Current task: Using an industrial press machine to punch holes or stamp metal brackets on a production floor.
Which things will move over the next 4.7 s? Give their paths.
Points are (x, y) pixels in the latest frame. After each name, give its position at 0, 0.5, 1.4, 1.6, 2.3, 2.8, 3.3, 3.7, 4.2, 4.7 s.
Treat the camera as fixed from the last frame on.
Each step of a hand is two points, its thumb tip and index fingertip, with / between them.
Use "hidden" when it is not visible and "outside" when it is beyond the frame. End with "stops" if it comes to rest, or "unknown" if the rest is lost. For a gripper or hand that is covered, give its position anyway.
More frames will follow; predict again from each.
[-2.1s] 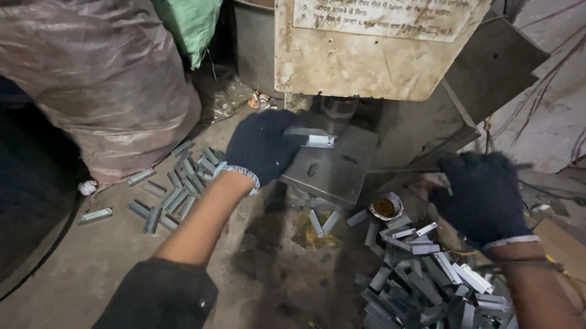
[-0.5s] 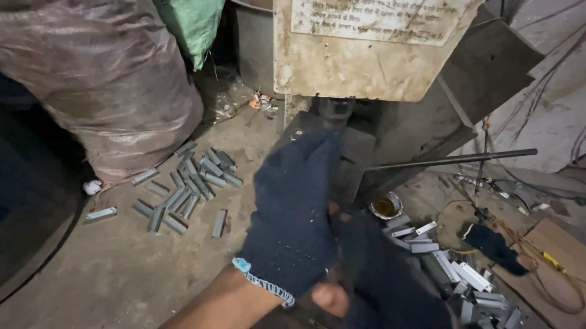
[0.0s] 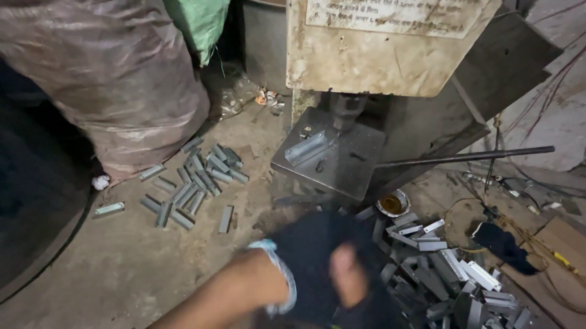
long dark metal press lever: (465, 157) (465, 157) (465, 157) (458, 159) (437, 185) (412, 193) (462, 161) stops
small galvanized metal bracket: (307, 148) (307, 148) (304, 139) (317, 150) (317, 140) (317, 136) (311, 139) (313, 145) (235, 144) (220, 191)

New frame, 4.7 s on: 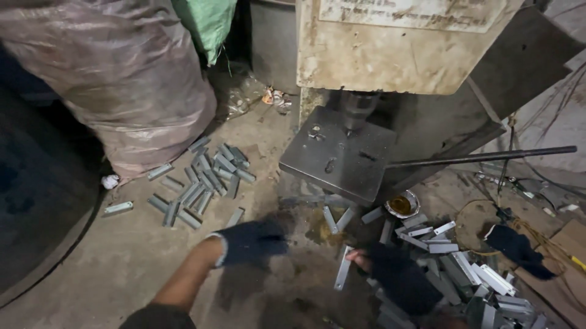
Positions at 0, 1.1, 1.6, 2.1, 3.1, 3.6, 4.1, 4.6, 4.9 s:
long dark metal press lever: (482, 157) (464, 170) (443, 183) (420, 193) (475, 162) (473, 163) (445, 182) (421, 191) (441, 185)
small galvanized metal bracket: (343, 268) (333, 144) (332, 132) (332, 134) (326, 147) (332, 148) (333, 135) (333, 131) (330, 136)
left hand: (269, 258)/(284, 240) (328, 153)/(324, 137) (324, 134)/(334, 108) (327, 134)/(331, 106) (323, 155)/(324, 137) (325, 157)/(321, 148) (316, 130)/(319, 117) (311, 126)/(312, 112) (308, 130)/(317, 113)
right hand: (360, 260)/(352, 258) (442, 199)/(455, 179) (419, 214)/(440, 182) (408, 226)/(423, 197) (455, 185)/(473, 166) (454, 187)/(471, 165) (429, 210)/(447, 180) (407, 222)/(423, 193) (436, 211)/(437, 194)

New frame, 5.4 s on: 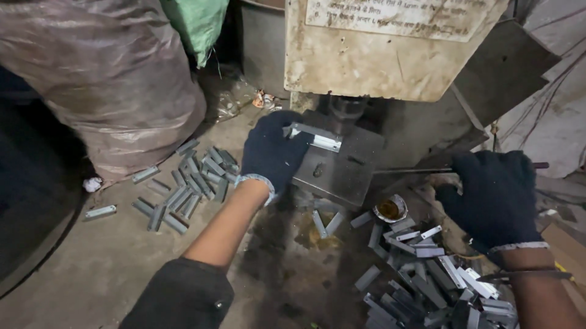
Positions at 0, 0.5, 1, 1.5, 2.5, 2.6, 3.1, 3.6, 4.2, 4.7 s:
long dark metal press lever: (458, 170) (454, 170) (451, 173) (428, 186) (463, 161) (460, 163) (459, 165) (456, 169) (457, 172) (454, 176)
small galvanized metal bracket: (317, 138) (266, 139) (320, 148) (320, 140) (319, 140) (319, 142) (319, 135) (318, 140) (326, 153) (325, 151)
left hand: (303, 132)/(297, 115) (270, 135)/(276, 115) (323, 152)/(309, 145) (316, 138)/(310, 119) (317, 142)/(307, 127) (313, 142)/(304, 127) (309, 131)/(303, 114) (317, 142)/(310, 125) (312, 164)/(319, 150) (316, 161)/(315, 147)
right hand: (438, 185)/(454, 168) (433, 189)/(451, 171) (430, 191)/(448, 174) (408, 211)/(431, 189) (446, 183)/(464, 174) (439, 181)/(457, 169) (439, 184)/(454, 171) (440, 184)/(453, 173) (441, 190)/(452, 178) (448, 200)/(463, 178)

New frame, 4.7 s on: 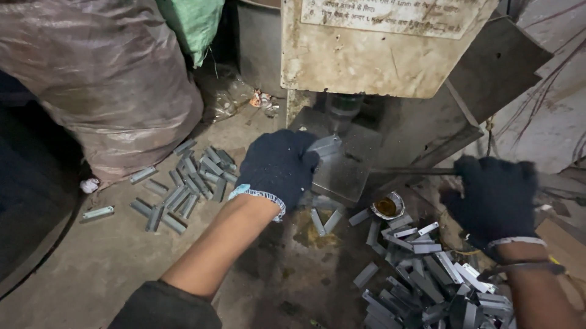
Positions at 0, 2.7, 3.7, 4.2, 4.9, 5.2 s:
long dark metal press lever: (451, 172) (460, 158) (459, 159) (434, 184) (415, 193) (412, 195)
small galvanized metal bracket: (322, 147) (199, 198) hidden hidden hidden hidden
small galvanized metal bracket: (365, 275) hidden (316, 144) (320, 142) (321, 134) (319, 134)
left hand: (314, 157)/(312, 144) (196, 205)/(183, 193) (318, 154)/(314, 139) (319, 150)/(317, 131) (317, 137)/(316, 117) (311, 133)/(309, 112)
right hand: (444, 196)/(460, 173) outside/(337, 316) (430, 173)/(436, 155) (420, 207)/(436, 188) (402, 220)/(421, 198) (407, 219)/(417, 205)

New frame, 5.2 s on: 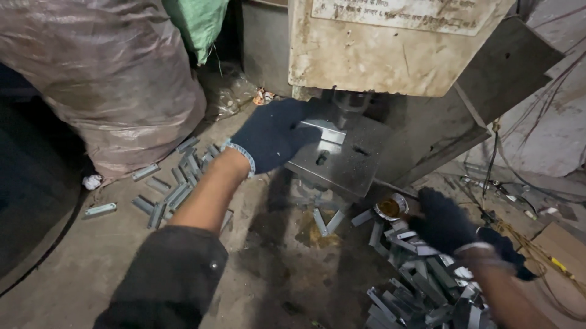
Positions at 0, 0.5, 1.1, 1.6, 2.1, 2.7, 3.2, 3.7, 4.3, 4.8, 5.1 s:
long dark metal press lever: (414, 196) (464, 163) (461, 164) (461, 164) (441, 175) (419, 185) (409, 194) (459, 164) stops
small galvanized metal bracket: (323, 132) (318, 136) (321, 144) (325, 155) (322, 144) (323, 133) (323, 130) (320, 131) (295, 136) (301, 132) (316, 145)
left hand: (316, 130)/(314, 109) (318, 146)/(312, 119) (318, 135)/(311, 128) (322, 151)/(313, 145) (316, 150)/(311, 139) (311, 125)/(308, 117) (308, 123)/(304, 111) (306, 126)/(302, 114) (291, 143)/(287, 130) (303, 139)/(290, 107) (308, 142)/(304, 133)
right hand: (410, 219)/(420, 206) (449, 182)/(468, 169) (446, 182)/(464, 167) (449, 181)/(466, 166) (434, 197)/(444, 179) (408, 210)/(426, 189) (400, 217)/(414, 195) (452, 179)/(461, 170) (449, 180)/(459, 169) (443, 182)/(458, 175) (442, 182)/(455, 169)

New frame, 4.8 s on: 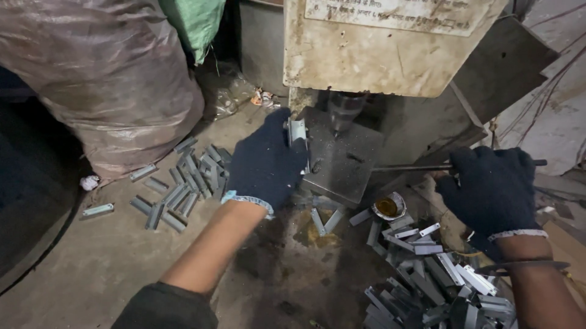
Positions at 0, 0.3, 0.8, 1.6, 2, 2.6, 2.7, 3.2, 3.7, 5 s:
long dark metal press lever: (457, 166) (456, 168) (428, 184) (409, 192) (426, 190) (459, 166) (458, 166) (456, 168) (455, 170) (433, 185)
small galvanized metal bracket: (298, 135) (313, 148) (324, 144) (322, 134) (320, 137) (317, 142) (319, 145) (307, 137) (314, 144) (320, 138)
left hand: (300, 142)/(287, 110) (305, 145)/(301, 136) (321, 152)/(313, 139) (310, 130)/(307, 117) (307, 132)/(309, 115) (312, 142)/(303, 123) (314, 147)/(307, 134) (292, 146)/(305, 123) (309, 158)/(311, 134) (304, 136)/(308, 120)
right hand: (442, 184)/(457, 177) (441, 184)/(454, 171) (422, 202)/(437, 187) (400, 216)/(416, 193) (423, 204)/(432, 193) (443, 183)/(461, 171) (444, 184)/(460, 170) (440, 187)/(457, 170) (440, 192)/(457, 173) (418, 209)/(435, 191)

